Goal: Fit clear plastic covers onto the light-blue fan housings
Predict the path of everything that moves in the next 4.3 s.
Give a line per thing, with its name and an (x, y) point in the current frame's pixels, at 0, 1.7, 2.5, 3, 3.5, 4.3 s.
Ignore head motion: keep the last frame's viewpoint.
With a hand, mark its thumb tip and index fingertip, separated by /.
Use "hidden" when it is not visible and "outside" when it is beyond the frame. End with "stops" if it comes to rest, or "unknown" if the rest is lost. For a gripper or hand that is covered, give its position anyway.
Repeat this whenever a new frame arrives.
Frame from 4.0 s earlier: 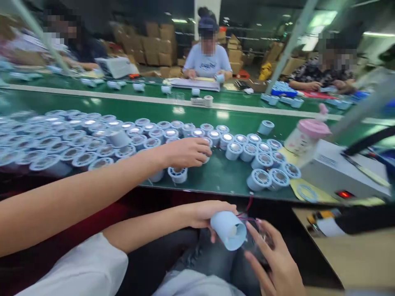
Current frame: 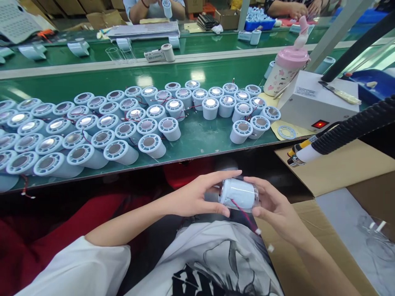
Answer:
light-blue fan housing: (169, 128) (157, 127) (224, 182) (235, 186) (234, 185) (235, 190)
clear plastic cover: hidden hidden (246, 180) (245, 189) (245, 190) (246, 193)
left hand: (232, 216)/(243, 175) (176, 135)/(157, 131) (235, 189)/(235, 179) (236, 205)/(245, 173) (233, 206)/(243, 171) (229, 214)/(247, 175)

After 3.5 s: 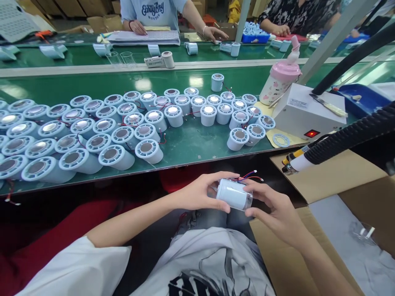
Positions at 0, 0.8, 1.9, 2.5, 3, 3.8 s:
light-blue fan housing: (232, 193) (233, 199) (234, 197) (235, 203) (235, 208) (237, 212)
clear plastic cover: (243, 198) (244, 201) (246, 200) (248, 208) (249, 213) (249, 215)
left hand: (232, 215)/(241, 178) (227, 223)/(245, 183) (230, 218)/(242, 182) (231, 228)/(239, 172) (228, 237)/(245, 191) (229, 244)/(244, 190)
right hand: (244, 209)/(243, 192) (250, 196)/(244, 188) (248, 187)/(237, 200) (255, 214)/(252, 207) (251, 223)/(254, 205) (250, 228)/(249, 214)

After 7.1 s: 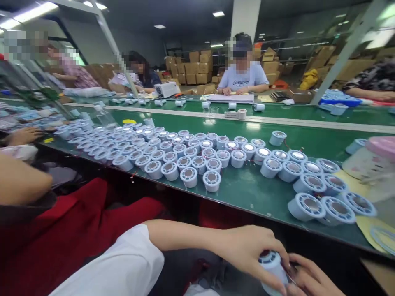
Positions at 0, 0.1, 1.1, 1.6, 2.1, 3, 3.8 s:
light-blue fan housing: (272, 271) (273, 264) (304, 261) (307, 277) (312, 283) (311, 284) (318, 284)
clear plastic cover: hidden (293, 273) (319, 277) outside outside outside outside
left hand: outside/(286, 271) outside/(289, 268) (302, 280)/(308, 247) outside/(325, 261) outside/(330, 270) outside/(333, 276) outside/(325, 265)

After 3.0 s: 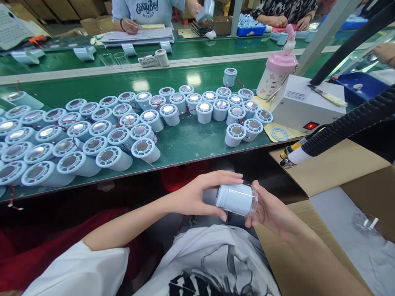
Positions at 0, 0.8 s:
left hand: (226, 224)/(246, 185) (236, 217)/(244, 178)
right hand: (247, 180)/(241, 200) (250, 213)/(248, 193)

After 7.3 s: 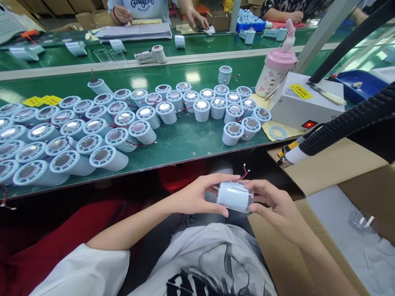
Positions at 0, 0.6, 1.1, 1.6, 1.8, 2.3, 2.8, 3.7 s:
light-blue fan housing: (233, 197) (234, 200) (235, 202) (240, 188) (255, 175) (260, 173) (253, 189) (242, 195)
clear plastic cover: (244, 200) (246, 203) (247, 204) (251, 195) (265, 183) (270, 180) (268, 198) (278, 206)
left hand: (231, 220)/(242, 179) (231, 225)/(244, 183) (230, 225)/(244, 184) (234, 207)/(245, 167) (254, 183)/(263, 157) (258, 186)/(269, 161) (253, 206)/(254, 175) (240, 213)/(264, 201)
right hand: (247, 204)/(244, 191) (252, 191)/(244, 190) (250, 182)/(243, 197) (249, 179)/(237, 191) (261, 171)/(250, 178) (271, 167)/(258, 177) (261, 211)/(266, 184) (273, 220)/(283, 190)

